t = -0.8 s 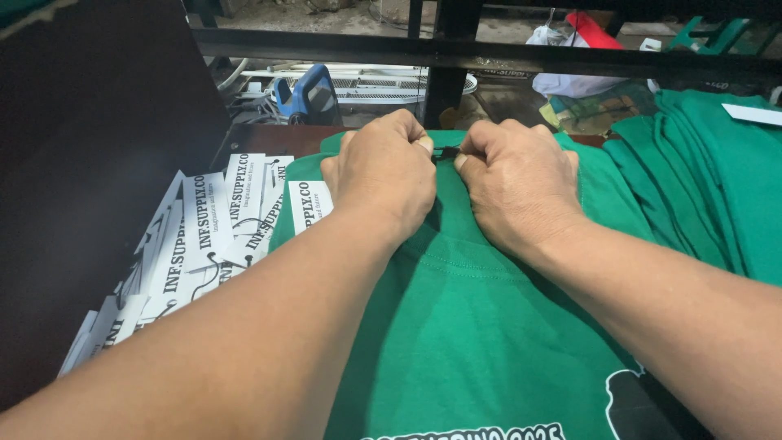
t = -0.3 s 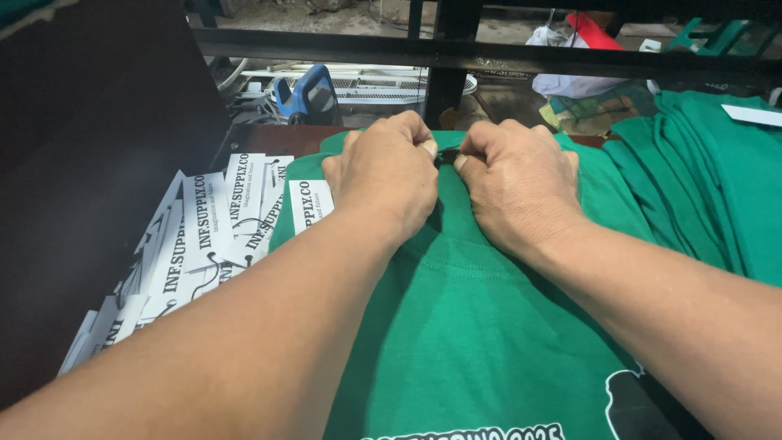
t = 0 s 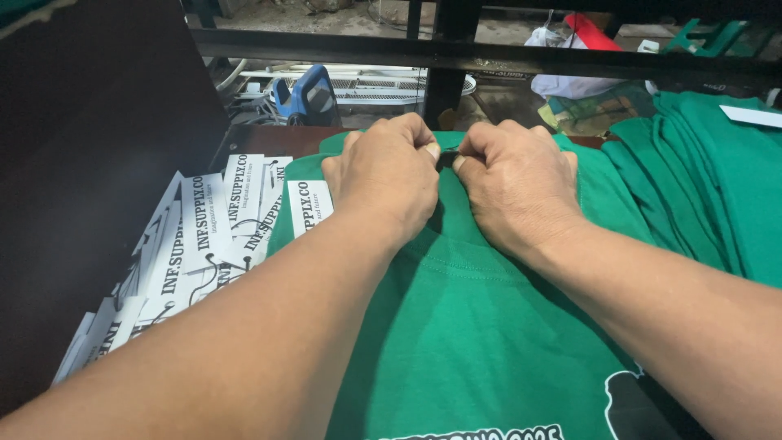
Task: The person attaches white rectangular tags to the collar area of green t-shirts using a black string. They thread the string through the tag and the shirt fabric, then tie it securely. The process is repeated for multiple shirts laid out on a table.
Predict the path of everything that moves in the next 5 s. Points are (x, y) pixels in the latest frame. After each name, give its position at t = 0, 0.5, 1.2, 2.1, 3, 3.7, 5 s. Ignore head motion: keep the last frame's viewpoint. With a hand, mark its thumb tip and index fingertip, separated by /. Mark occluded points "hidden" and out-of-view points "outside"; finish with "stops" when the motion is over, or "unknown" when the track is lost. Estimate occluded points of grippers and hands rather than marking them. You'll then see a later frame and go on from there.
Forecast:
left hand: (419, 151)/(437, 164) (423, 156)/(437, 171) (414, 153)/(430, 161) (432, 148)/(444, 160) (423, 140)/(437, 154) (419, 141)/(435, 160) (436, 149)/(438, 151)
right hand: (465, 160)/(464, 172) (462, 160)/(465, 173) (465, 164)/(461, 173) (463, 161)/(460, 171) (464, 161)/(460, 172) (470, 162)/(472, 150) (464, 163)/(461, 175)

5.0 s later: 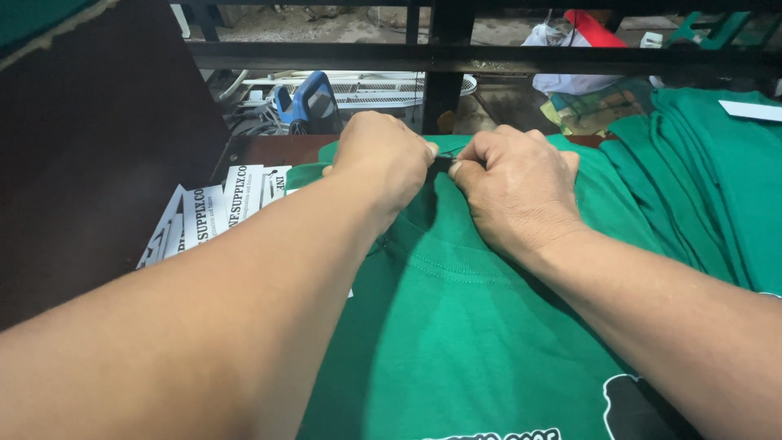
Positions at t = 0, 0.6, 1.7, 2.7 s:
white hang tag with black string: hidden (306, 198) (298, 227) (400, 203)
left hand: (433, 154)/(435, 156) (421, 143)/(431, 156) (489, 216)/(456, 175) (679, 273)/(677, 152)
right hand: (461, 168)/(458, 179) (452, 159)/(454, 163) (575, 119)/(573, 137) (747, 176)/(735, 186)

